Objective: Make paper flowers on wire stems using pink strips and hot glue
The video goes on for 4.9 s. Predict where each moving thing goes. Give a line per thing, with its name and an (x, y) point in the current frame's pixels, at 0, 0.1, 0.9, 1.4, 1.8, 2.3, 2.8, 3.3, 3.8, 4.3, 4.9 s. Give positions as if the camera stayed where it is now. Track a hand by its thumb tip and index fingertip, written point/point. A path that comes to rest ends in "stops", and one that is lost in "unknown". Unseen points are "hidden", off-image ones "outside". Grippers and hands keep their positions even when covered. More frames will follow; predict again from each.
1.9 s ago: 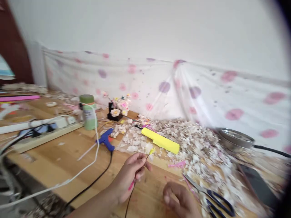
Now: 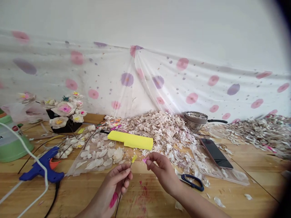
wire stem with yellow fringed tip: (127, 173) (127, 173) (128, 172) (130, 177) (131, 176) (130, 176) (129, 174) (130, 175) (133, 178) (134, 179) (135, 181)
pink fringed paper strip: (145, 160) (144, 163) (146, 165) (138, 182) hidden hidden hidden (142, 171) (142, 171) (143, 170) (145, 171)
left hand: (132, 169)/(130, 168) (133, 170)/(130, 168) (133, 171)/(131, 167) (135, 175)/(124, 179) (137, 176)/(125, 179) (136, 174)/(125, 177) (133, 172)/(123, 173) (132, 173)/(123, 168) (134, 176)/(125, 171) (135, 178)/(126, 173) (137, 181)/(129, 173)
right hand: (146, 160)/(146, 166) (144, 162)/(145, 168) (144, 167)/(143, 170) (138, 182)/(133, 185) (136, 182)/(130, 176) (142, 184)/(133, 174) (146, 180)/(136, 166) (144, 170)/(147, 151) stops

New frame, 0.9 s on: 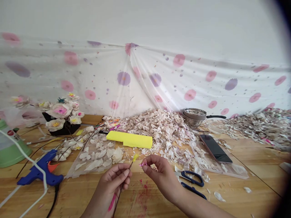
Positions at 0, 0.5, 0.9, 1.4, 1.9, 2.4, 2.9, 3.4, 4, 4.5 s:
wire stem with yellow fringed tip: (127, 172) (129, 176) (129, 175) (129, 175) (128, 173) (129, 175) (132, 177) stops
pink fringed paper strip: (144, 163) (136, 182) hidden hidden hidden (140, 170) (140, 170) (141, 169) stops
left hand: (132, 171)/(130, 166) (133, 175)/(122, 179) (135, 175)/(124, 179) (134, 173)/(124, 177) (131, 172)/(122, 173) (131, 172)/(122, 168) (133, 176)/(124, 171) (134, 177)/(125, 172) (136, 180)/(128, 173) (136, 177)/(127, 169)
right hand: (143, 165)/(142, 168) (137, 181)/(132, 185) (135, 182)/(129, 176) (141, 183)/(132, 173) (145, 179)/(135, 165) (142, 169)/(145, 150) (142, 168)/(146, 150) (141, 167)/(145, 151) (143, 167)/(147, 150) (144, 166)/(149, 147)

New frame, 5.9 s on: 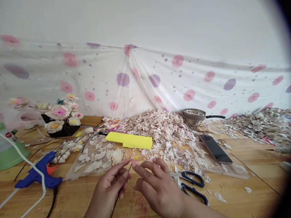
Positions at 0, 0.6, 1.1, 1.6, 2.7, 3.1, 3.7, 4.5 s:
wire stem with yellow fringed tip: (127, 173) (126, 173) (126, 173) (127, 174) (124, 170) (123, 168) (126, 171) (132, 179)
pink fringed paper strip: (135, 163) (134, 163) (134, 163) (134, 163) (136, 159) (133, 158) (135, 161) (141, 168)
left hand: (130, 171)/(129, 161) (127, 171)/(128, 162) (129, 171)/(129, 161) (131, 172)/(130, 162) (127, 166)/(124, 157) (126, 165)/(123, 157) (129, 167)/(125, 158) (134, 174)/(128, 162)
right hand: (139, 184)/(137, 188) (139, 182)/(139, 184) (140, 180)/(139, 183) (140, 178)/(139, 183) (153, 154)/(152, 158) (163, 142)/(161, 146) (154, 148)/(155, 150) (140, 168)/(148, 150)

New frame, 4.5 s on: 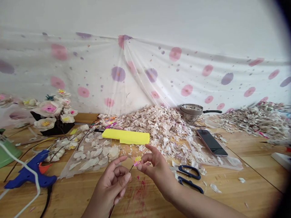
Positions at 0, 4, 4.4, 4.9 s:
wire stem with yellow fringed tip: (128, 174) (146, 182) (142, 178) (137, 176)
pink fringed paper strip: (137, 164) (148, 165) (148, 163) (145, 165)
left hand: (130, 170)/(125, 158) (147, 192)/(148, 174) (143, 182)/(143, 165) (141, 176)/(125, 154)
right hand: (136, 163)/(145, 145) (142, 171)/(151, 144) (141, 167)/(150, 145) (138, 166)/(149, 144)

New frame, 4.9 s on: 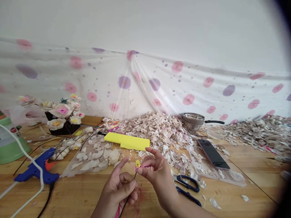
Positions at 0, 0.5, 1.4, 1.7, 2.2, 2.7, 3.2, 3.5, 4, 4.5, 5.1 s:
wire stem with yellow fringed tip: (134, 180) (134, 180) (132, 179) (132, 181) (132, 182) (127, 181) (127, 181) (128, 182) (129, 183) stops
left hand: (138, 179)/(125, 158) (136, 180)/(127, 159) (134, 177)/(127, 159) (134, 181)/(134, 160) (136, 178)/(123, 156) (133, 173)/(117, 153) (133, 172)/(118, 154) (134, 173)/(121, 155) (135, 174)/(124, 156) (135, 174)/(128, 157) (134, 175)/(121, 155)

